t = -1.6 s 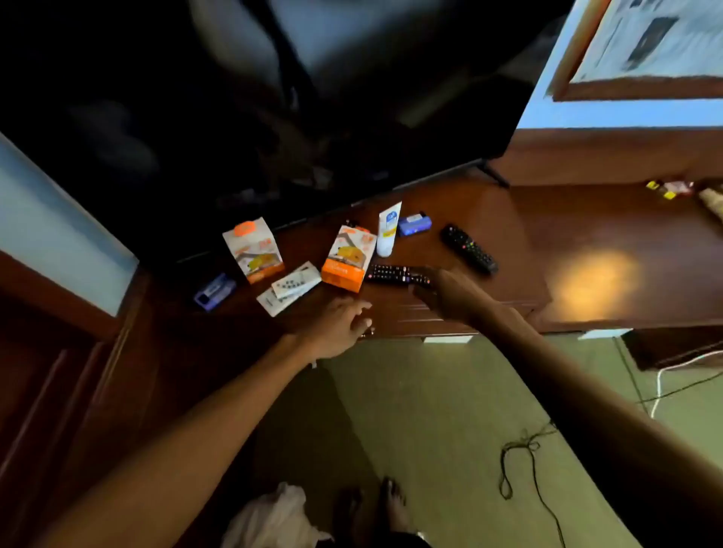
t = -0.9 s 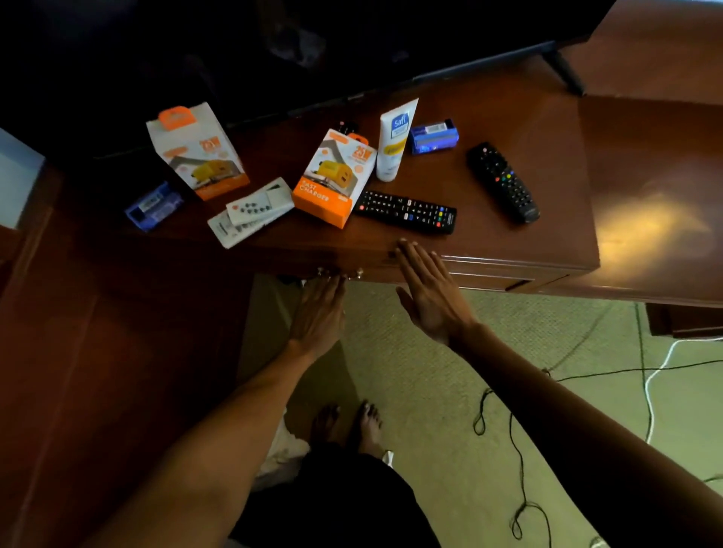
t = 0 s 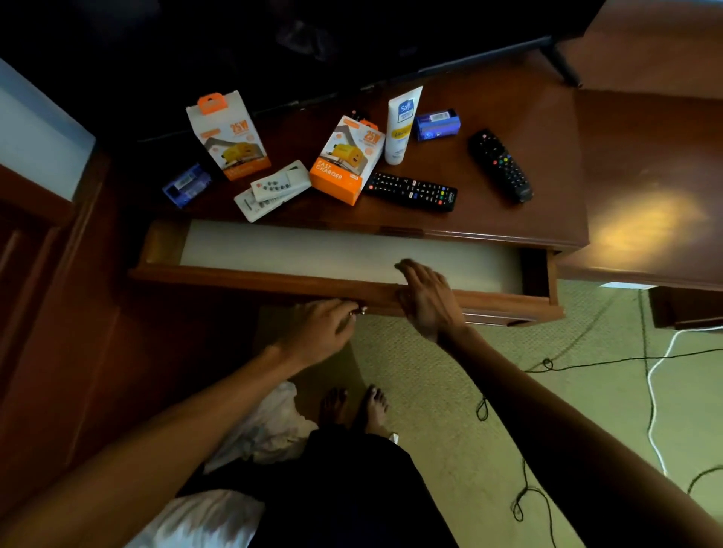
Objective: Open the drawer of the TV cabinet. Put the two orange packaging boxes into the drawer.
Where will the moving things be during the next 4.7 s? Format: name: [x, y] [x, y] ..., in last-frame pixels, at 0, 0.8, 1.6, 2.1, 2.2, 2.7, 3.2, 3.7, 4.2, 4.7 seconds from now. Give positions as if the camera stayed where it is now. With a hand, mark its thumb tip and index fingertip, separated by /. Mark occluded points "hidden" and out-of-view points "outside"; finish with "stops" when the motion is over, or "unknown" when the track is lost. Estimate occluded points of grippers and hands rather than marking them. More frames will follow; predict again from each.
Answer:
wooden drawer with white bottom: [350, 275] [343, 294] [339, 307] stops
orange and white charger box: [228, 137] [228, 137] [228, 137] [234, 134] [241, 134] [234, 112] [189, 208] [206, 287] [223, 299] [215, 309]
orange and white charger box: [348, 158] [348, 158] [348, 158] [340, 160] [339, 162] [329, 147] [268, 217] [266, 291] [260, 288] [248, 294]
left hand: [354, 318]/[357, 300] [332, 356]/[331, 326] [252, 195]/[239, 166] [225, 144]/[201, 95] [225, 139]/[209, 97] [218, 98]/[204, 59] [153, 189]/[144, 164] [179, 277]/[169, 246] [199, 282]/[206, 254] [196, 301]/[211, 272]
right hand: [397, 289]/[400, 265] [384, 359]/[392, 334] [340, 230]/[358, 195] [322, 192]/[353, 114] [320, 189]/[351, 113] [307, 192]/[335, 114] [271, 271]/[261, 177] [263, 331]/[252, 258] [249, 324]/[251, 260] [238, 314]/[266, 255]

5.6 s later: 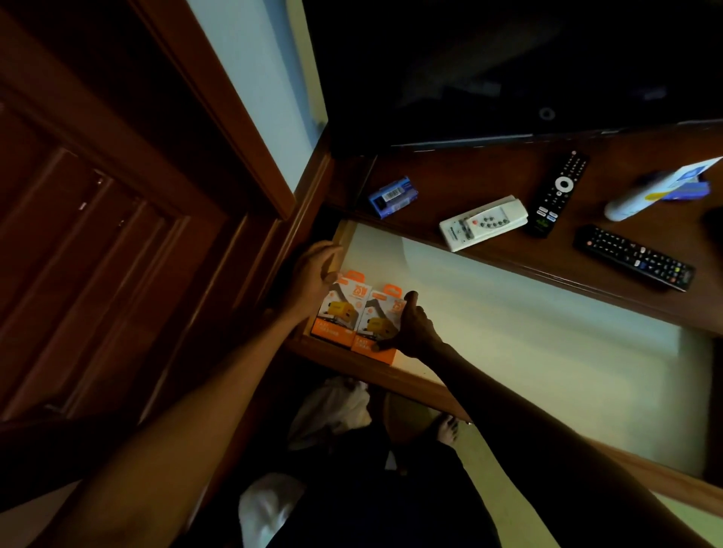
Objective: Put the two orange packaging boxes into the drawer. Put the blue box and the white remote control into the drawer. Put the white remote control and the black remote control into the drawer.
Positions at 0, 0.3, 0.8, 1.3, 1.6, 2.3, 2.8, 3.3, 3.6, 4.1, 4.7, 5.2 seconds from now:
small blue box: [393, 197] [393, 197] [407, 193] [422, 238] [436, 301] [431, 332] [410, 346] [409, 350] stops
small white remote control: [490, 220] [490, 220] [480, 224] [496, 239] [497, 314] [480, 360] [445, 356] [433, 353] stops
white remote control with display: [482, 226] [482, 226] [482, 226] [482, 226] [482, 226] [482, 226] [482, 226] [482, 226] [482, 226] [490, 224] [478, 231] [471, 323]
slim black remote with white ring: [558, 193] [558, 193] [558, 193] [558, 193] [558, 193] [558, 193] [558, 193] [558, 193] [558, 193] [555, 193] [549, 220] [534, 332]
left hand: [337, 274]/[340, 247] [369, 231]/[368, 207] [407, 206]/[414, 170] [436, 250]/[434, 214] [453, 317]/[442, 287] [437, 338]/[440, 310] [415, 354]/[418, 329] [418, 344]/[422, 326] [480, 270]/[490, 251] [500, 241]/[517, 198] [492, 243]/[506, 187] [492, 341]/[498, 291]
right hand: [370, 348]/[405, 298] [397, 312]/[424, 286] [488, 242]/[498, 196] [488, 256]/[498, 222] [487, 332]/[505, 318] [489, 390]/[491, 330] [445, 381]/[457, 331] [433, 369]/[445, 328] [498, 297]/[509, 285] [555, 197]/[571, 180] [549, 236]/[571, 203] [537, 360]/[549, 311]

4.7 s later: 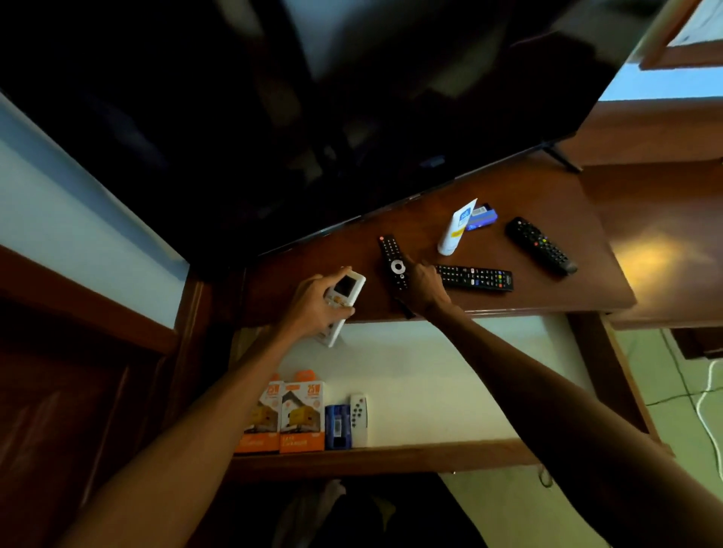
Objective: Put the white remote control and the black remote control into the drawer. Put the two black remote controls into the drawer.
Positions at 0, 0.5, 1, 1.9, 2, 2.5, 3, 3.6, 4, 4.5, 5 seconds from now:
white remote control with display: [341, 303] [372, 379] [387, 388] [381, 409] stops
slim black remote with white ring: [398, 272] [426, 366] [430, 381] [403, 397] [403, 398] [402, 404] stops
rectangular black remote with colored buttons: [472, 278] [472, 278] [472, 278] [472, 278] [472, 278] [472, 278] [476, 277] [478, 287] [438, 354] [434, 388] [429, 398]
curved black remote control: [540, 246] [540, 246] [540, 246] [540, 246] [540, 246] [540, 246] [544, 243] [530, 256] [496, 328] [482, 374] [464, 391]
left hand: [352, 310]/[345, 264] [391, 390]/[382, 344] [408, 386]/[390, 351] [387, 405]/[379, 376] [387, 405]/[380, 376] [428, 330]/[427, 323] [490, 295]/[501, 260] [499, 301]/[494, 266] [461, 365]/[450, 326] [455, 375]/[441, 342] [439, 382]/[430, 355]
right hand: [395, 288]/[402, 258] [431, 391]/[424, 345] [435, 399]/[430, 363] [418, 429]/[407, 376] [418, 430]/[407, 376] [439, 379]/[441, 366] [555, 249]/[563, 225] [541, 276]/[541, 241] [508, 351]/[498, 307] [483, 389]/[483, 350] [479, 406]/[466, 360]

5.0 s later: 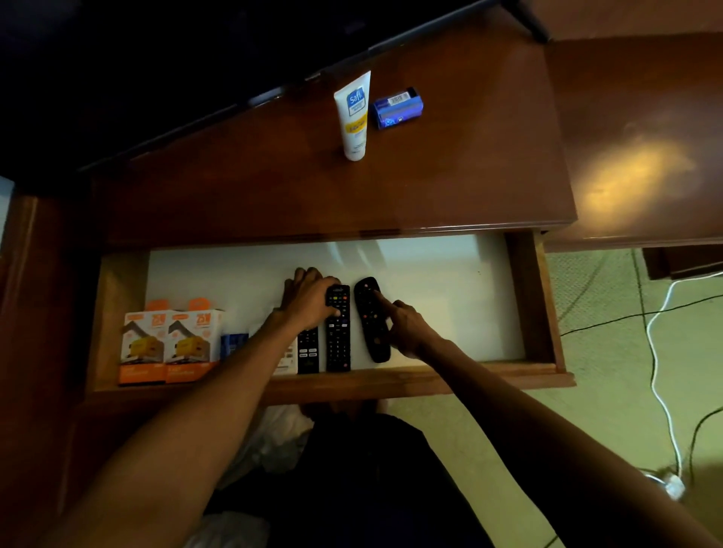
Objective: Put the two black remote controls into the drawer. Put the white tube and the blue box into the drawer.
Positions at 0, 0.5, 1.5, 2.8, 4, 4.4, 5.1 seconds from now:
rectangular black remote with colored buttons: [338, 327] [326, 330] [326, 340] stops
curved black remote control: [373, 320] [351, 327] [350, 334] stops
white tube with blue and yellow label: [354, 116] [354, 116] [351, 114] [370, 298] [378, 330] [376, 331] [368, 338]
small blue box: [398, 108] [398, 108] [398, 108] [444, 313] [413, 342] [413, 353] [330, 414]
left hand: [341, 311]/[338, 282] [326, 314]/[327, 285] [352, 116]/[338, 58] [367, 285]/[370, 253] [382, 314]/[377, 289] [379, 313]/[369, 288] [280, 407]/[280, 354]
right hand: [382, 336]/[374, 288] [367, 346]/[362, 304] [407, 127]/[422, 91] [427, 326]/[434, 291] [412, 347]/[409, 321] [408, 347]/[405, 323] [370, 420]/[369, 364]

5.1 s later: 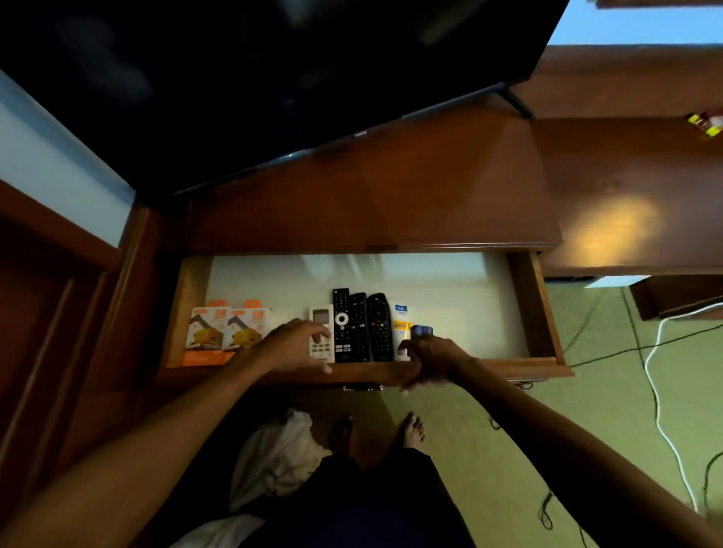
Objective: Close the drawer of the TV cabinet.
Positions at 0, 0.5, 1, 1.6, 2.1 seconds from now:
wooden drawer with white bottom: [359, 316] [357, 315] [356, 298] [358, 269] [361, 263]
left hand: [333, 371]/[329, 337] [317, 390]/[336, 344] [319, 341]/[326, 281] [321, 266]/[322, 217] [318, 254]/[326, 221]
right hand: [404, 392]/[401, 350] [408, 385]/[409, 355] [403, 344]/[399, 290] [399, 266]/[405, 208] [408, 249]/[403, 210]

